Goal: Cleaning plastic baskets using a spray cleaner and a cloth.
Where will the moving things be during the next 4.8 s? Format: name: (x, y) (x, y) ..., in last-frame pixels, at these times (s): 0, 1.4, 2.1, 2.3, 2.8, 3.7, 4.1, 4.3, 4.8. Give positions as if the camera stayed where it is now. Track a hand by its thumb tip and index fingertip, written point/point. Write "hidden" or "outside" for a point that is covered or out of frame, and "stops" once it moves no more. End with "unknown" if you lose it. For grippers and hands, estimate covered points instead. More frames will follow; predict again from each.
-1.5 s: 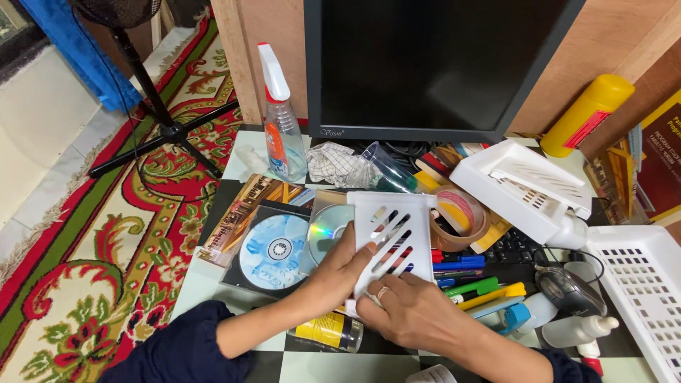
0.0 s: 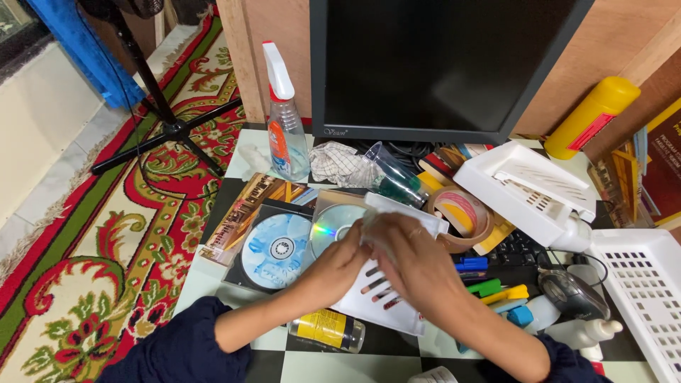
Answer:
white slotted plastic basket panel: (389, 270) (390, 269) (386, 258) (389, 262) (390, 254) (398, 276) (389, 283) (387, 277) (393, 286)
pale green cleaning cloth: (377, 232) (423, 239) (405, 230) (411, 231) (369, 262) (415, 369) (430, 253) (426, 243) (418, 220)
left hand: (368, 248)/(365, 222) (372, 242)/(383, 228) (366, 235)/(367, 222) (370, 230)/(374, 223) (349, 222)/(364, 215) (378, 243)/(387, 237) (374, 249)/(373, 235) (368, 246)/(362, 228) (378, 254)/(376, 233)
right hand: (380, 255)/(375, 230) (436, 257)/(424, 225) (421, 249)/(413, 212) (420, 256)/(418, 216) (386, 291)/(367, 255) (408, 369)/(399, 345) (431, 272)/(431, 262) (430, 252)/(431, 240) (405, 224)/(409, 207)

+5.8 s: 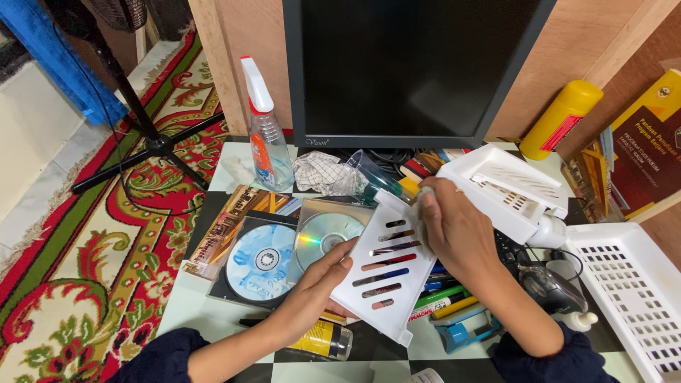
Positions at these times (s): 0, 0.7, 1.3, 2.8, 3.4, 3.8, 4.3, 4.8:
pale green cleaning cloth: (424, 206) (397, 232) (358, 274) (395, 220) (351, 292) (396, 219) (360, 286) (348, 279)
left hand: (347, 260)/(362, 241) (343, 260)/(358, 241) (337, 255)/(357, 246) (344, 261)/(361, 244) (341, 257)/(357, 242) (342, 256)/(360, 240) (337, 250)/(355, 237) (336, 253)/(351, 238)
right hand: (423, 197)/(425, 191) (407, 265)/(389, 232) (370, 298)/(355, 260) (408, 247)/(388, 218) (374, 323)/(348, 283) (411, 254)/(391, 215) (373, 291)/(351, 278) (366, 286)/(347, 259)

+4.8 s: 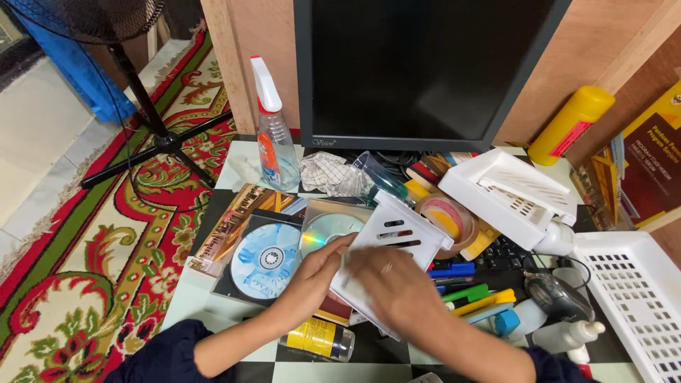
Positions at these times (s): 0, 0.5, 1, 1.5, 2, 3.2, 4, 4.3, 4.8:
white slotted plastic basket panel: (387, 261) (383, 276) (382, 265) (383, 260) (381, 264) (384, 274) (385, 273) (386, 280) (383, 280)
pale green cleaning cloth: (353, 279) (387, 230) (393, 309) (383, 317) (410, 330) (371, 254) (437, 235) (390, 234) (389, 231)
left hand: (342, 254)/(356, 239) (349, 258)/(364, 244) (342, 244)/(361, 239) (350, 261)/(362, 253) (343, 256)/(355, 251) (348, 257)/(357, 240) (345, 258)/(352, 239) (352, 266)/(357, 244) (348, 261)/(356, 246)
right hand: (372, 287)/(353, 259) (404, 243)/(391, 216) (377, 348)/(378, 306) (390, 290)/(393, 285) (403, 305)/(411, 302) (398, 264)/(381, 234) (445, 239)/(437, 221) (402, 250)/(396, 230) (388, 249)/(396, 241)

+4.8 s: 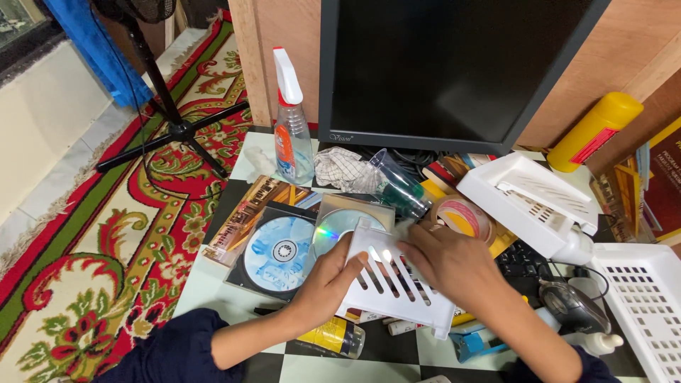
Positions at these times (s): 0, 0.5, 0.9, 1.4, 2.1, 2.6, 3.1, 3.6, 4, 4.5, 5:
white slotted plastic basket panel: (398, 278) (402, 276) (401, 274) (406, 279) (398, 269) (392, 266) (389, 251) (421, 294) (404, 292) (407, 291) (399, 275)
pale green cleaning cloth: (406, 229) (423, 238) (430, 240) (437, 242) (447, 241) (446, 256) (474, 264) (467, 245) (418, 234) (469, 231) (454, 274)
left hand: (364, 257)/(372, 243) (364, 254)/(373, 237) (361, 253)/(370, 239) (365, 256)/(377, 244) (357, 253)/(366, 236) (352, 249)/(362, 237) (348, 241)/(352, 216) (380, 270)/(400, 260) (380, 273)/(395, 260) (378, 274)/(395, 268) (369, 260)/(386, 253)
right hand: (405, 247)/(412, 239) (433, 221)/(429, 214) (372, 244)/(382, 220) (437, 223)/(433, 233) (455, 220)/(443, 225) (473, 233)/(449, 242) (496, 225)/(480, 230) (452, 256)/(472, 260) (422, 255)/(420, 217) (468, 233)/(458, 218) (445, 242)/(432, 232)

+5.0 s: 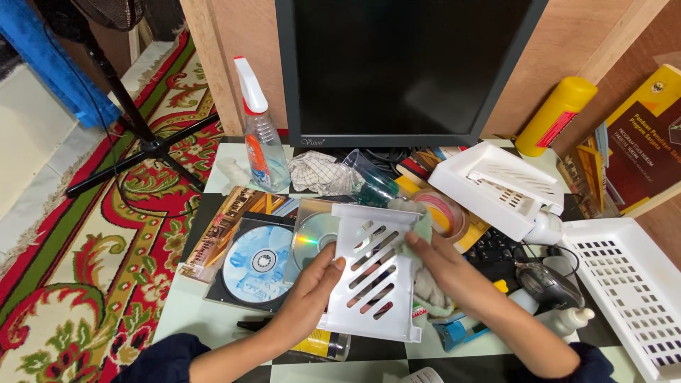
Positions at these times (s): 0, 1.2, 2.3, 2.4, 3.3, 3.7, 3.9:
white slotted plastic basket panel: (373, 272) (395, 287) (389, 288) (393, 288) (383, 272) (382, 269) (376, 270)
pale green cleaning cloth: (428, 266) (439, 269) (393, 234) (399, 235) (442, 245) (451, 227) (401, 236)
left hand: (342, 261)/(359, 252) (346, 266)/(352, 251) (340, 272)/(353, 274) (341, 271)/(354, 272) (347, 280)/(356, 260) (341, 275)/(350, 254) (341, 275)/(351, 254)
right hand: (416, 236)/(405, 227) (407, 251)/(417, 263) (405, 260)/(395, 237) (409, 261)/(404, 235) (428, 243)/(440, 230) (445, 232)/(461, 221) (417, 265)/(398, 231)

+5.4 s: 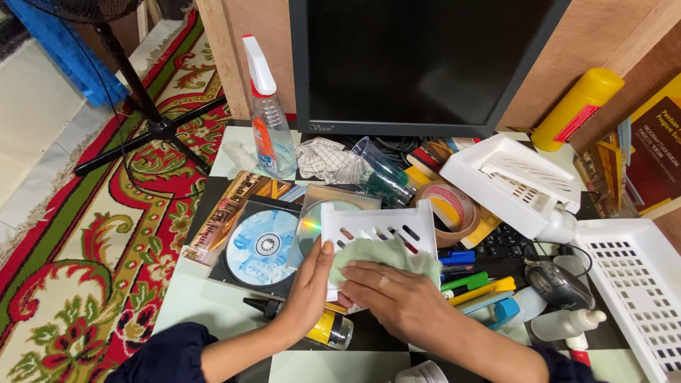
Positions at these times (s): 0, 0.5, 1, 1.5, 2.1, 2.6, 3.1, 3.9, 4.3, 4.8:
white slotted plastic basket panel: (379, 251) (378, 250) (394, 272) (391, 266) (382, 266) (387, 257) (383, 243) (374, 257) (382, 262) (389, 284)
pale green cleaning cloth: (383, 261) (427, 255) (454, 254) (412, 249) (384, 246) (362, 266) (421, 259) (406, 242) (380, 234) (375, 249)
left hand: (328, 248)/(346, 243) (325, 241)/(346, 255) (338, 252)/(359, 259) (338, 254)/(360, 254) (329, 246)/(353, 252) (325, 243)/(349, 247) (326, 240)/(347, 226) (348, 262)/(361, 243) (350, 267)/(364, 254) (364, 285)/(383, 264)
right hand: (367, 300)/(351, 281) (416, 321)/(416, 266) (468, 230)/(449, 255) (366, 242)/(368, 219) (417, 284)/(386, 255) (360, 306)/(349, 268) (433, 293)/(417, 260) (389, 259)/(411, 230) (354, 281)/(344, 237) (387, 202)/(391, 214)

